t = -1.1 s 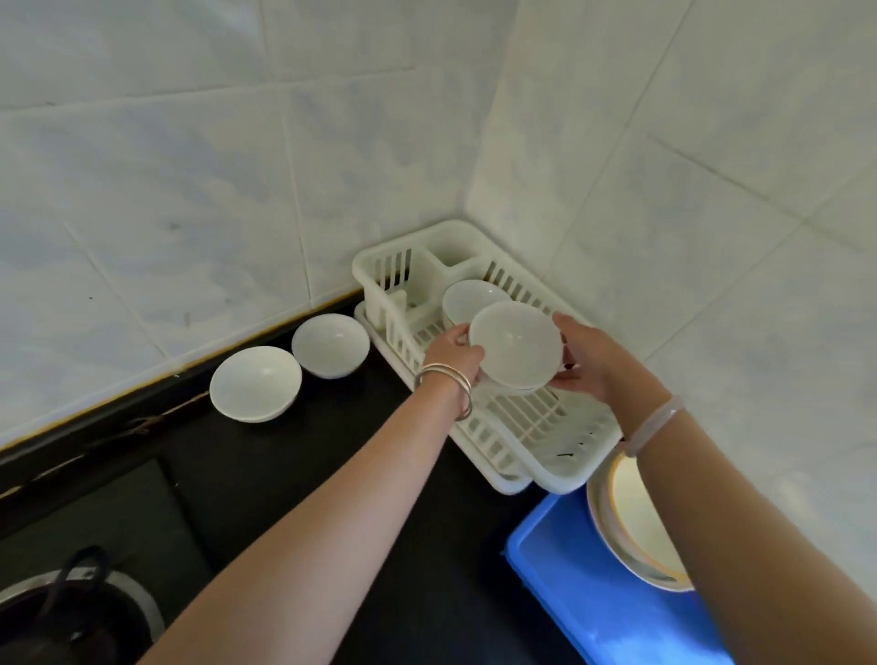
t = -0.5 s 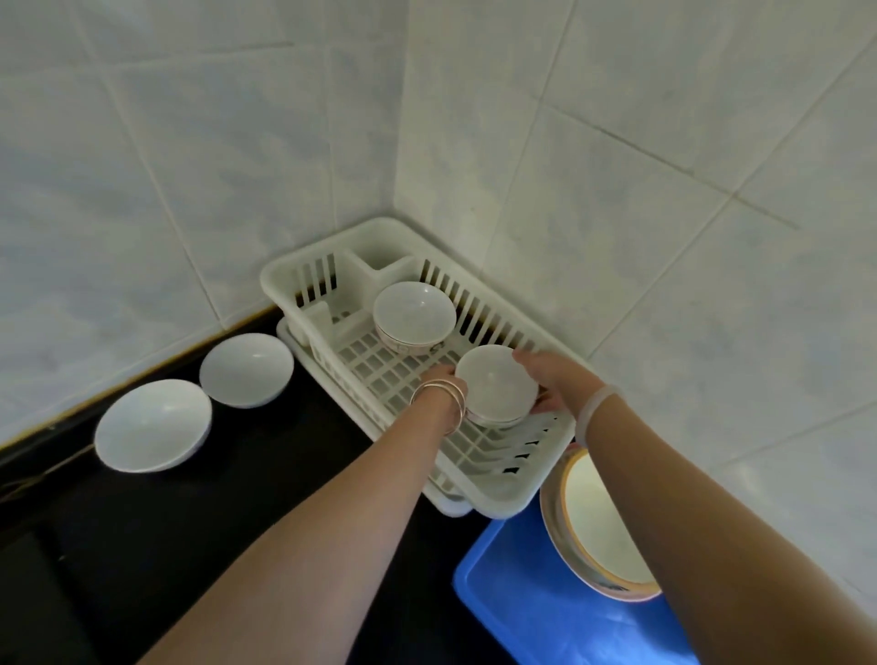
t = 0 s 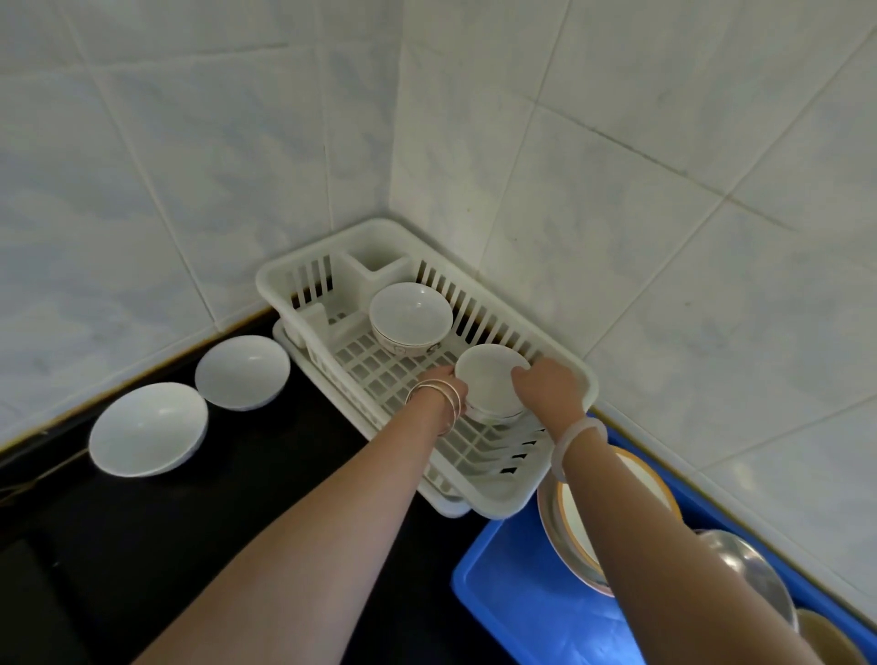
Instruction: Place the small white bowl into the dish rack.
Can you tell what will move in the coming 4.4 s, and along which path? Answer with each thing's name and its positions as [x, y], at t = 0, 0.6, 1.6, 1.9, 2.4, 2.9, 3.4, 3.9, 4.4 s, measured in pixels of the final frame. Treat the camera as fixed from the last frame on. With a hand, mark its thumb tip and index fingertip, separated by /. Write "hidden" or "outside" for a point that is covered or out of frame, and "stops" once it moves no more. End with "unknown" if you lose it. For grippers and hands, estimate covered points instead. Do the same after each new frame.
small shallow white bowl: [243, 373] [243, 373] [237, 362] [156, 401] [150, 420] [166, 413] [358, 333] [417, 365] [415, 380]
small shallow white bowl: [148, 429] [148, 429] [168, 425] [158, 443] [172, 439] [177, 426] [364, 346] [417, 375] [415, 388]
left hand: [461, 395]/[467, 373] [349, 376]/[353, 359] [126, 464]/[110, 443] [100, 454]/[110, 445] [107, 456]/[106, 443] [115, 443]/[115, 421] [305, 345]/[310, 322] [374, 358]/[388, 348] [381, 367]/[388, 363]
right hand: [522, 368]/[525, 388] [421, 367]/[405, 370] [261, 388]/[264, 373] [202, 404]/[193, 401] [195, 419]/[197, 418] [193, 391]/[202, 392] [395, 311]/[396, 325] [448, 363]/[449, 377] [444, 387]/[442, 401]

